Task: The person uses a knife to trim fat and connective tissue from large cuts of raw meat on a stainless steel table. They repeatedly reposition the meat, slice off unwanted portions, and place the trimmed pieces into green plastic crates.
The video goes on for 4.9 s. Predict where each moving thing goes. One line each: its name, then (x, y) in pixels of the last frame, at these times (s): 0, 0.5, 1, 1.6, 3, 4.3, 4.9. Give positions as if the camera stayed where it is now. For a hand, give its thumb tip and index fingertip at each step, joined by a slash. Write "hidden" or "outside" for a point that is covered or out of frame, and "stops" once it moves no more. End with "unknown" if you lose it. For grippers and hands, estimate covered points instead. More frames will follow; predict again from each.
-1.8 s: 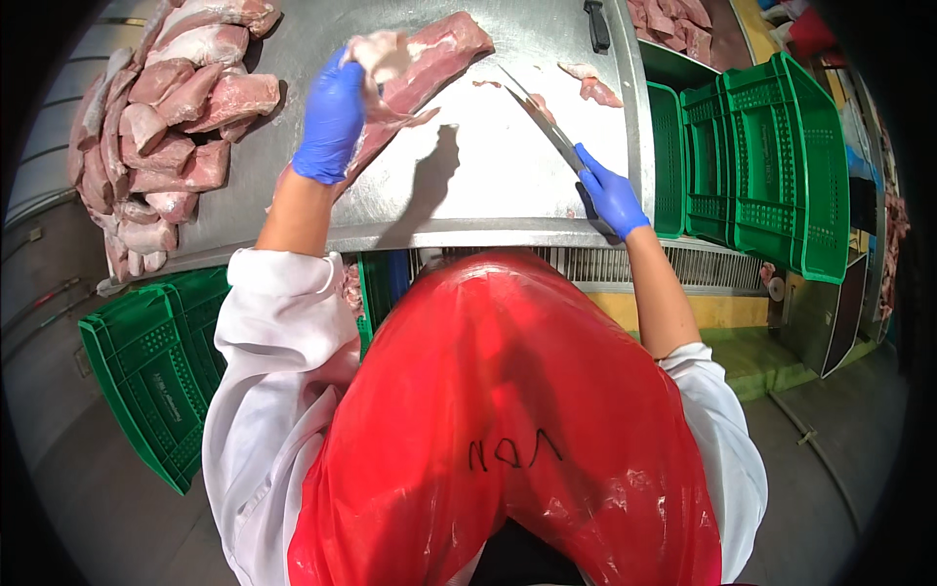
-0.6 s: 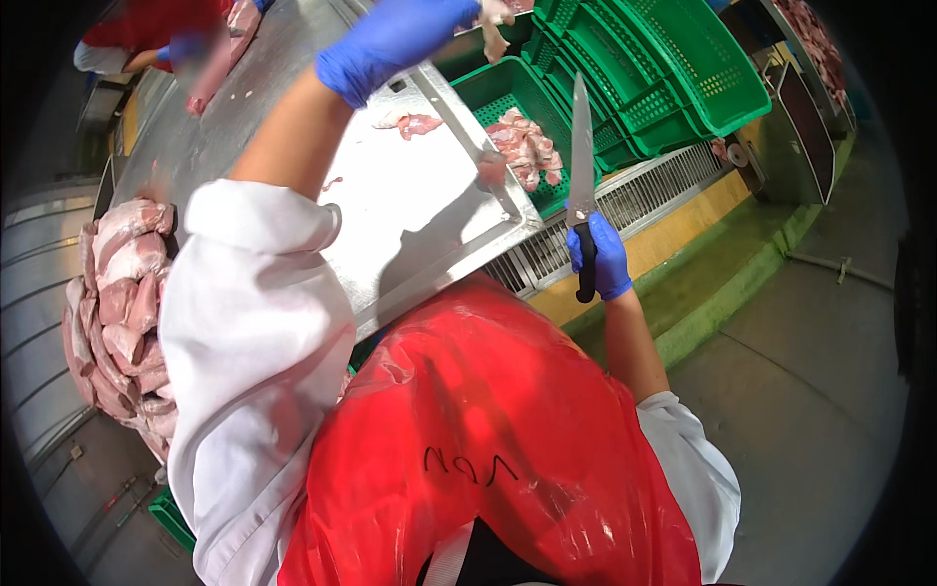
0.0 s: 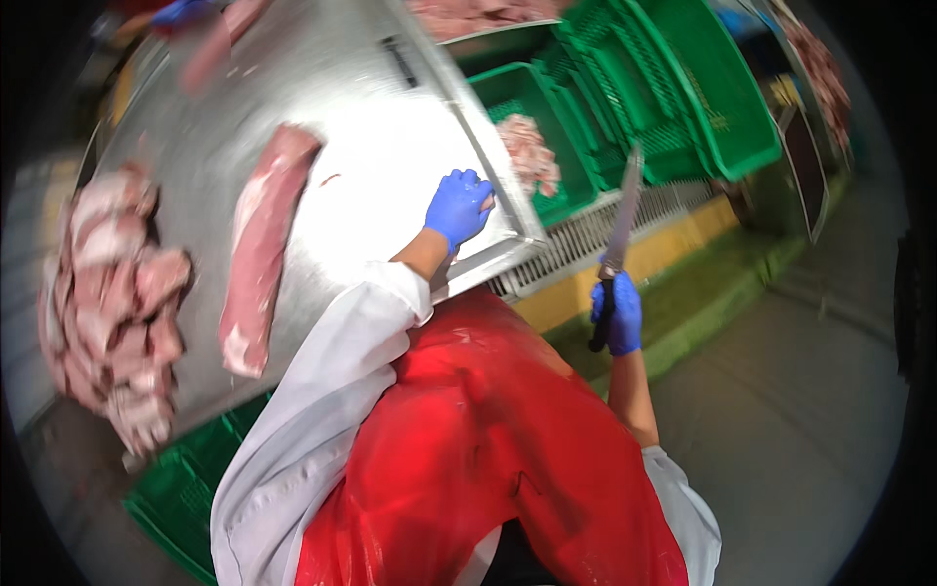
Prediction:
large black-handled knife: (618, 249) (415, 189) (253, 300) (276, 306) (287, 252) (296, 350) (287, 360)
long lean pork loin: (266, 246) (266, 246) (266, 246) (266, 246) (285, 245) (289, 242) (280, 247)
small pink meat scrap: (486, 202) (281, 363) (274, 413) hidden hidden hidden hidden
flat pink meat offcut: hidden hidden hidden hidden hidden (261, 366) (223, 391)
left hand: (485, 200)/(479, 197) (286, 356)/(280, 357) (272, 405)/(277, 409) (251, 404)/(242, 408) (249, 324)/(248, 329) (262, 383)/(262, 382) (211, 405)/(209, 398)
right hand: (619, 274)/(603, 262) (429, 211)/(427, 208) (272, 301)/(241, 285) (293, 306)/(267, 290) (310, 267)/(281, 239) (322, 343)/(289, 333) (294, 358)/(268, 345)

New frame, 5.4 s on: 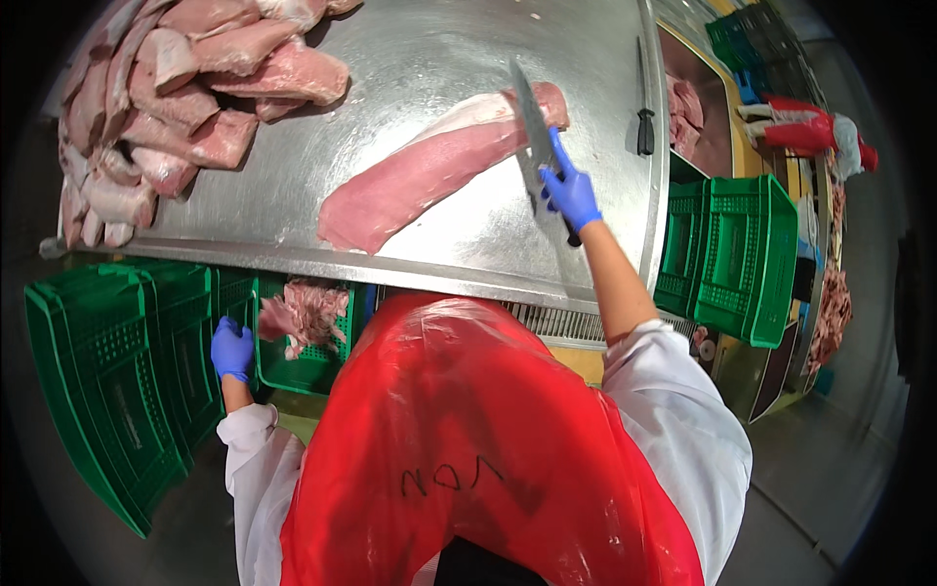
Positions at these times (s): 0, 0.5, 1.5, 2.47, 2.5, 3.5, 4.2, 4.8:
large black-handled knife: (543, 149) (555, 174) (513, 198) (505, 181) (501, 169) (464, 222) (419, 219) (409, 211)
long strip of sinew and meat: hidden hidden hidden hidden hidden (456, 117) (396, 112) (164, 316)
left hand: (243, 321)/(237, 316) (406, 206)/(388, 165) (414, 219)/(402, 186) (463, 105)/(455, 112) (467, 104)/(460, 110) (476, 85)/(471, 95) (403, 71)/(403, 75) (85, 403)/(80, 367)
right hand: (540, 172)/(550, 134) (554, 190)/(562, 153) (512, 208)/(529, 169) (508, 194)/(505, 155) (503, 179)/(502, 142) (463, 217)/(464, 175) (426, 231)/(412, 186) (425, 224)/(407, 182)

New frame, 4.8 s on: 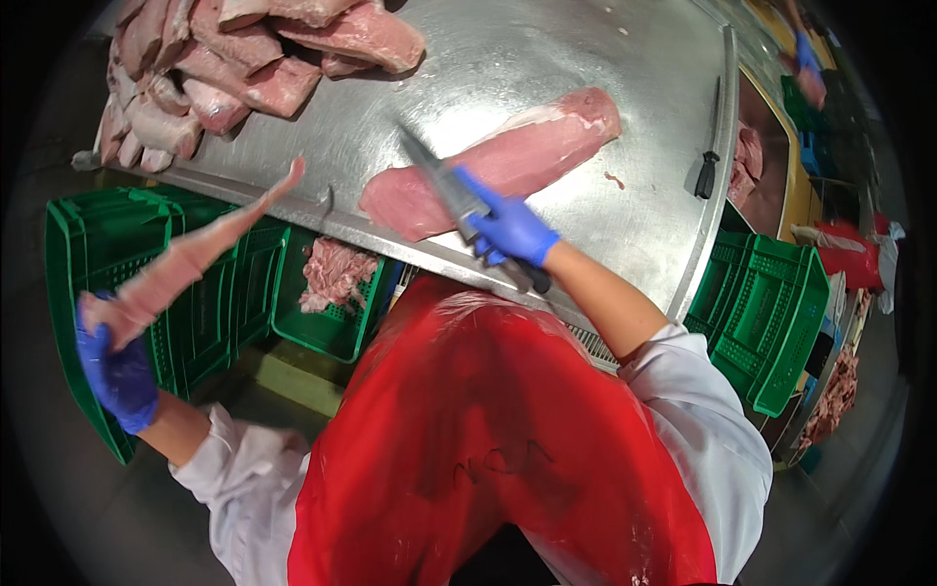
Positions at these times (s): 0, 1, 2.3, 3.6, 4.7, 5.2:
large black-handled knife: (461, 201) (579, 156) (548, 132) (527, 255) (547, 140) (548, 249)
long lean pork loin: (495, 164) (507, 179) (513, 182) (513, 182) (513, 182) (466, 164)
thin silverskin trimming: hidden hidden hidden (542, 123) (340, 259) hidden
left hand: (93, 332)/(94, 293) (413, 207)/(407, 186) (528, 117)/(521, 120) (566, 108)/(563, 114) (357, 257)/(336, 236) (496, 176)/(475, 136)
right hand: (474, 218)/(465, 171) (572, 167)/(587, 136) (543, 147)/(555, 116) (529, 259)/(529, 212) (549, 169)/(559, 125) (555, 267)/(565, 221)

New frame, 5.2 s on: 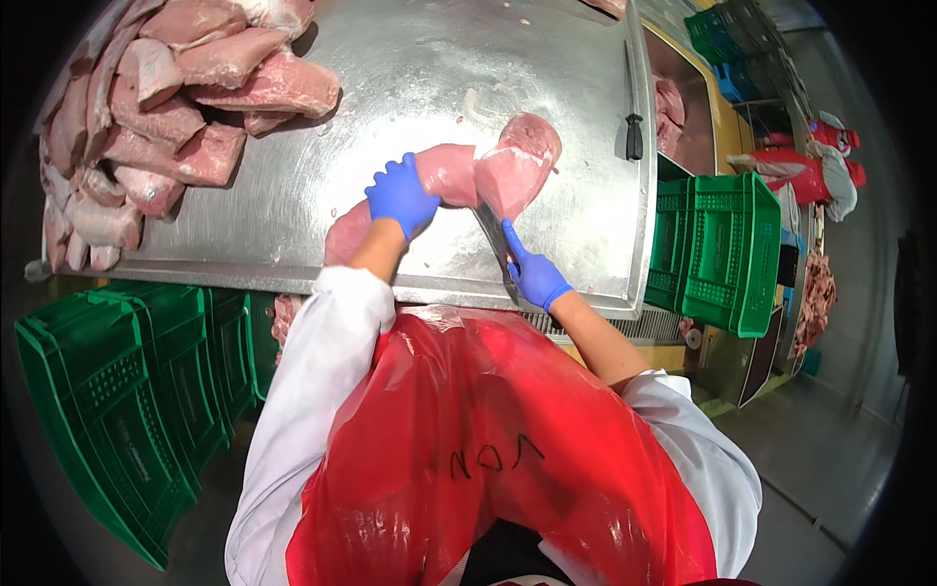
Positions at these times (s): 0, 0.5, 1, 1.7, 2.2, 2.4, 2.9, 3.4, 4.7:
large black-handled knife: (501, 249) (565, 299) (634, 313) (641, 292) (596, 256) (568, 244) (540, 256) (533, 251) (622, 296)
long lean pork loin: (403, 190) (433, 186) hidden hidden hidden hidden hidden hidden hidden
short pork loin end piece: (518, 164) (518, 164) (495, 160) hidden hidden hidden hidden hidden hidden
long fat-capped pork loin: (198, 21) (198, 21) (198, 21) (198, 21) (198, 21) (198, 21) (193, 25) (154, 23) (482, 179)
left hand: (433, 194)/(404, 161) (428, 147)/(437, 139) (503, 180)/(489, 124) (734, 108)/(728, 86) (263, 79)/(234, 82) (152, 80)/(124, 98) (202, 37)/(215, 12) (158, 33)/(142, 26) (496, 116)/(475, 86)
right hand: (512, 264)/(510, 219) (557, 327)/(578, 291) (623, 333)/(645, 309) (628, 304)/(648, 283) (589, 284)/(607, 253) (566, 274)/(586, 240) (536, 284)/(558, 246) (530, 285)/(551, 248) (612, 315)/(641, 292)

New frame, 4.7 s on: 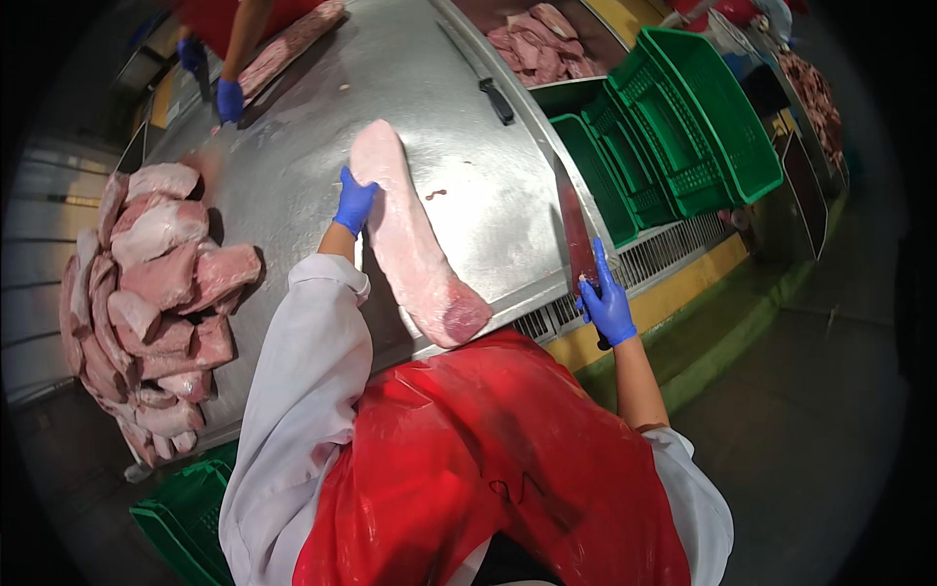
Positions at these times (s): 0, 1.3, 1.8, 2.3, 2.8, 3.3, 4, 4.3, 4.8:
large black-handled knife: (583, 261) (445, 176) (454, 220) (438, 180) (465, 292) (596, 292) (591, 292) (546, 246) (353, 297)
long fat-capped pork loin: (407, 237) (406, 205) (406, 205) (398, 184) (400, 197) (390, 172) (369, 240) stops
long reddish meat strip: hidden hidden hidden hidden hidden hidden (428, 196) (399, 247) (254, 253)
right hand: (583, 285)/(601, 245) (442, 170)/(442, 138) (444, 211)/(443, 177) (432, 180)/(431, 148) (471, 302)/(467, 259) (591, 309)/(603, 263) (586, 308)/(609, 265) (545, 271)/(554, 223) (349, 304)/(335, 271)

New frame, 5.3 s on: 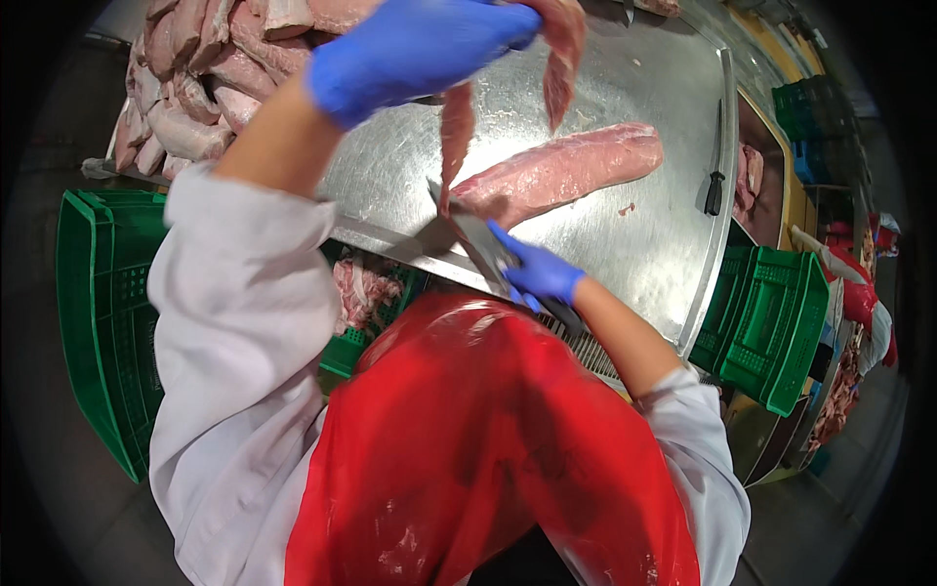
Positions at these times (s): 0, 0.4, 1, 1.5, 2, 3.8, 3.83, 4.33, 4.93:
large black-handled knife: (495, 261) (507, 214) (560, 200) (639, 280) (645, 365) (659, 293) (659, 282) (648, 283) (636, 293)
long fat-capped pork loin: (553, 173) (553, 173) (553, 173) (568, 171) (582, 161) (652, 233) stops
long reddish meat strip: (505, 37) (217, 258) hidden hidden hidden hidden hidden hidden hidden
small flap of fat: hidden hidden hidden hidden hidden (660, 254) (661, 253) (662, 236) (672, 231)
left hand: (536, 24)/(569, 26) (116, 277)/(121, 218) (329, 223)/(325, 182) (547, 213)/(554, 158) (552, 165)/(574, 157) (659, 251)/(654, 247) (660, 250)/(656, 246) (667, 234)/(661, 230) (683, 222)/(679, 221)
right hand: (504, 265)/(494, 219) (506, 233)/(502, 187) (555, 209)/(571, 174) (626, 290)/(661, 268) (632, 370)/(663, 360) (653, 308)/(668, 276) (653, 299)/(668, 269) (643, 294)/(660, 265) (634, 295)/(653, 263)

